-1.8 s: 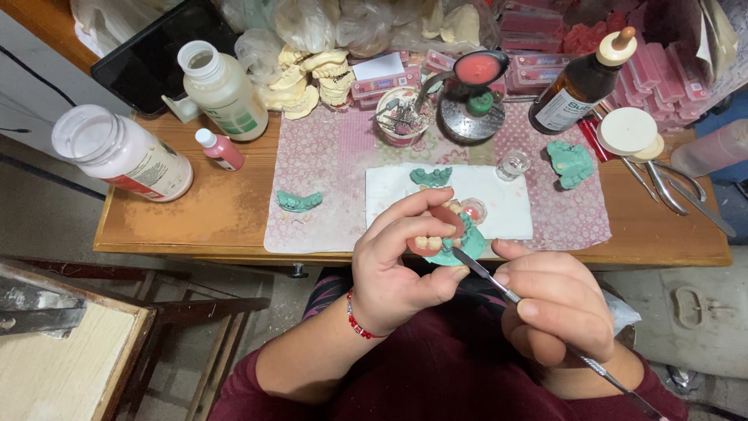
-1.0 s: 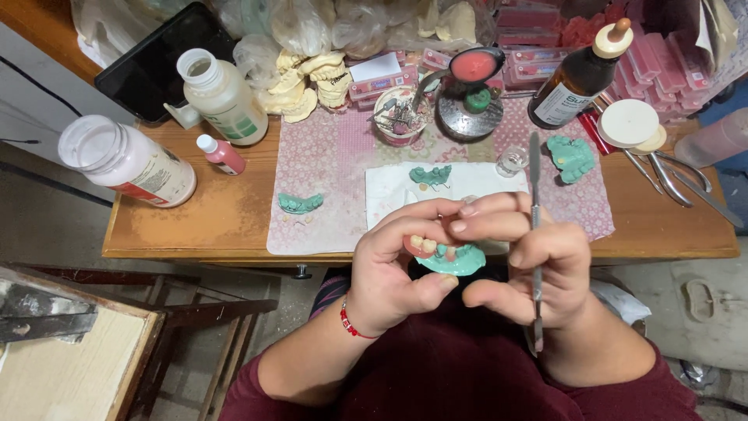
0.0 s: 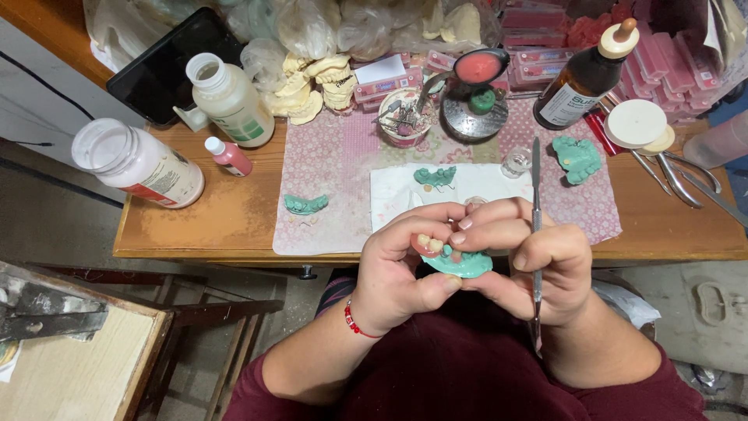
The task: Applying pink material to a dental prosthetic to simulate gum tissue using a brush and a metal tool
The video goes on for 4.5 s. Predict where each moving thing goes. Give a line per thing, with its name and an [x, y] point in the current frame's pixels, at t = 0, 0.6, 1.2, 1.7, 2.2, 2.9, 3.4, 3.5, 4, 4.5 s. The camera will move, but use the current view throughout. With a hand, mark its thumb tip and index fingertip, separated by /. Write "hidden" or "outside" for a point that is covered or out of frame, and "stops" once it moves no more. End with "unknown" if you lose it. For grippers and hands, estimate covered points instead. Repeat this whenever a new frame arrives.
pink partial denture on green dental cast: [452, 257] [453, 258] [452, 259] [450, 253] [455, 267] [439, 252] [469, 276] [479, 277] [494, 263] [494, 261]
double-ended metal spatula: [536, 244] [537, 246] [539, 248] [544, 236] [525, 235] [654, 174] [591, 204] [566, 201] [541, 182] [548, 183]
left hand: [461, 278]/[453, 239] [458, 279]/[453, 240] [459, 279]/[452, 241] [456, 281]/[452, 246] [455, 294]/[452, 263] [447, 267]/[441, 250] [459, 299]/[465, 279] [471, 296]/[470, 280] [486, 280]/[487, 263] [488, 276]/[487, 262]
right hand: [474, 286]/[528, 264] [474, 286]/[525, 267] [471, 288]/[521, 277] [476, 290]/[535, 243] [499, 264]/[511, 237] [617, 200]/[736, 129] [553, 202]/[526, 201] [532, 200]/[516, 199] [513, 183]/[501, 192] [528, 178]/[512, 192]

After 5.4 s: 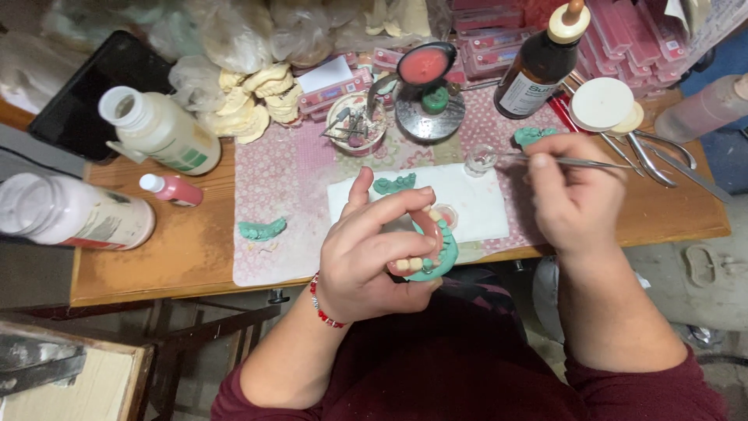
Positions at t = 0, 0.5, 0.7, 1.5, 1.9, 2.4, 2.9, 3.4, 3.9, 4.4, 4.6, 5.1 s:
pink partial denture on green dental cast: [428, 248] [427, 277] [423, 283] [416, 273] [424, 282] [424, 286] [422, 287] [417, 286] [416, 282] [398, 260] [393, 241] [399, 220]
double-ended metal spatula: [559, 160] [541, 289] [549, 296] [545, 301] [521, 240] [524, 228] [525, 255] [535, 263] [567, 254] [602, 226] [559, 209] [514, 204]
left hand: [437, 264]/[427, 248] [436, 302]/[426, 274] [432, 310]/[408, 289] [425, 299]/[397, 288] [429, 315]/[404, 296] [426, 314]/[423, 280] [423, 318]/[422, 281] [420, 316]/[420, 285] [418, 315]/[410, 283] [412, 282]/[375, 266] [403, 258]/[370, 238] [404, 242]/[384, 210]
right hand: [541, 154]/[531, 148] [562, 293]/[538, 277] [553, 298]/[530, 282] [538, 303]/[514, 290] [528, 225]/[502, 232] [521, 224]/[497, 226] [533, 255]/[506, 252] [535, 271]/[507, 259] [580, 260]/[550, 240] [593, 321]/[579, 175] [579, 279]/[543, 179] [527, 168]/[508, 165]

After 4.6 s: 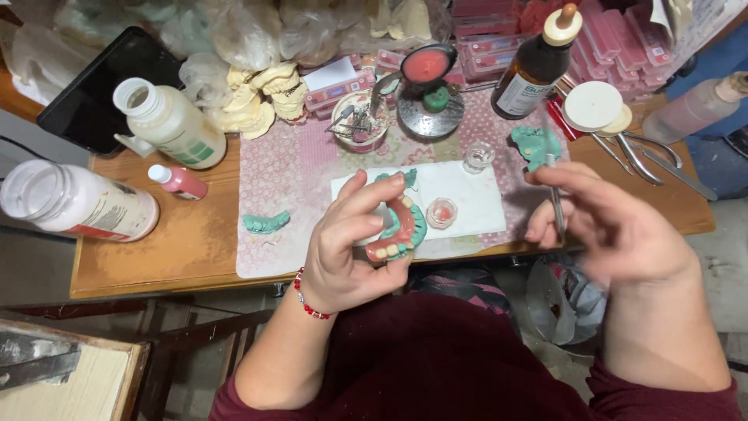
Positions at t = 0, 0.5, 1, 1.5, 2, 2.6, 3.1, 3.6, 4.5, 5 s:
pink partial denture on green dental cast: [400, 230] [406, 209] [410, 213] [410, 236] [409, 244] [413, 257] stops
double-ended metal spatula: [556, 201] [514, 198] stops
left hand: [408, 249]/[379, 225] [409, 232]/[392, 198] [412, 239]/[399, 207] [413, 267]/[388, 217] [414, 272]/[383, 218] [419, 276]/[393, 221] [417, 280]/[388, 224] stops
right hand: [575, 271]/[541, 175] [525, 165]/[507, 162] [499, 165]/[495, 152] [465, 264]/[483, 256] [467, 256]/[483, 254] [454, 262]/[456, 265] [469, 268]/[479, 270] [468, 279]/[476, 281] [467, 264]/[470, 274] [480, 261]/[481, 277]

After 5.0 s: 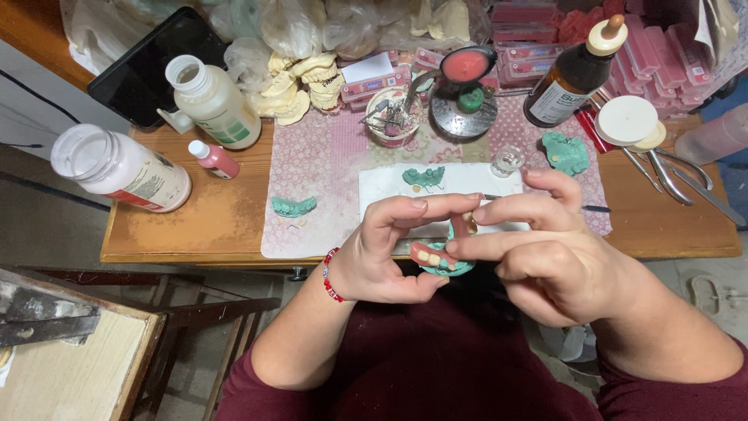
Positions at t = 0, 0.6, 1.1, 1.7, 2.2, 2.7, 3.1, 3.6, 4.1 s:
pink partial denture on green dental cast: [445, 249] [447, 249] [446, 249] [448, 248] [454, 235] [458, 242] [451, 257] stops
left hand: [448, 275]/[426, 214] [448, 279]/[425, 214] [448, 277]/[427, 218] [444, 278]/[427, 212] [447, 261]/[431, 217] [449, 267]/[439, 235] [456, 276]/[443, 249] [449, 283]/[435, 247] [454, 268]/[444, 250]
right hand: [511, 259]/[513, 273] [517, 262]/[525, 278] [516, 262]/[523, 276] [518, 260]/[528, 269] [532, 174]/[523, 157] [574, 225]/[600, 235] [508, 287]/[515, 303] [518, 283]/[522, 303] [508, 278]/[512, 298]

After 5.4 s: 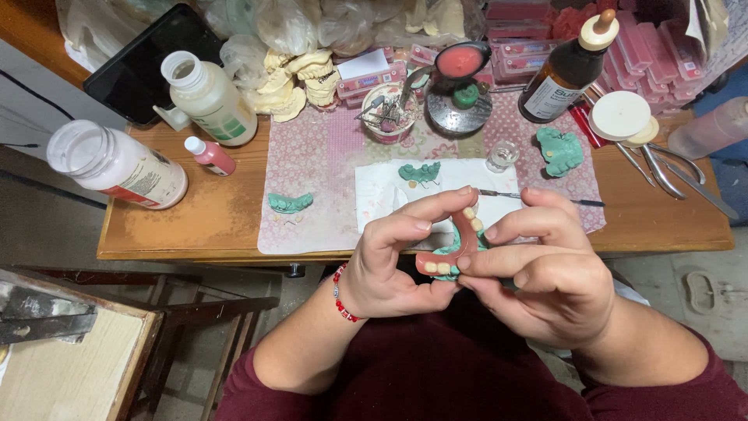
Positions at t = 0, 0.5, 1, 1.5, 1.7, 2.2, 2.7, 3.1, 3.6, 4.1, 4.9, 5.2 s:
pink partial denture on green dental cast: [456, 248] [455, 250] [454, 249] [456, 255] [458, 256] [455, 258] [454, 259] [452, 262] [453, 263] [451, 262] [451, 257] [454, 245]
left hand: [458, 280]/[428, 237] [458, 279]/[425, 237] [456, 279]/[425, 236] [458, 285]/[428, 242] [460, 286]/[431, 241] [454, 291]/[426, 241] [455, 291]/[425, 240] [456, 290]/[430, 237] [459, 284]/[440, 261] [460, 280]/[442, 259] [458, 270]/[439, 250] [444, 256]/[435, 247]
right hand: [469, 278]/[535, 287] [478, 286]/[545, 281] [468, 284]/[512, 289] [490, 284]/[530, 290] [492, 290]/[530, 286] [488, 311]/[531, 307] [498, 308]/[536, 289] [490, 312]/[529, 298] [482, 313]/[522, 300] [484, 307]/[511, 289] [484, 300]/[512, 287] [594, 215]/[652, 207]

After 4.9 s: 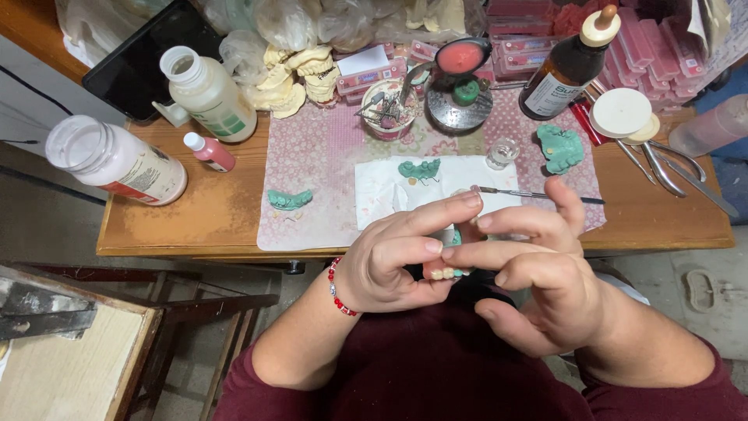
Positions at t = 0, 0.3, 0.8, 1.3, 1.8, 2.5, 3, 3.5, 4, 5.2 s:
pink partial denture on green dental cast: [451, 255] [454, 243] [455, 235] [452, 236] [444, 235] [443, 231] [446, 229] [444, 227] [444, 231] [456, 247]
left hand: [458, 268]/[439, 248] [444, 254]/[436, 245] [447, 259]/[441, 244] [441, 261]/[442, 251] [444, 257]/[442, 253] [441, 270]/[441, 248] [442, 266]/[433, 247] [447, 258]/[427, 243] [448, 251]/[409, 224] [457, 273]/[413, 218]
right hand: [484, 298]/[513, 286] [596, 214]/[655, 205] [514, 172]/[515, 149] [552, 189]/[576, 189] [486, 295]/[495, 285] [493, 286]/[507, 284] [493, 283]/[504, 281] [486, 278]/[485, 279] [532, 259]/[546, 282] [483, 281]/[556, 302]

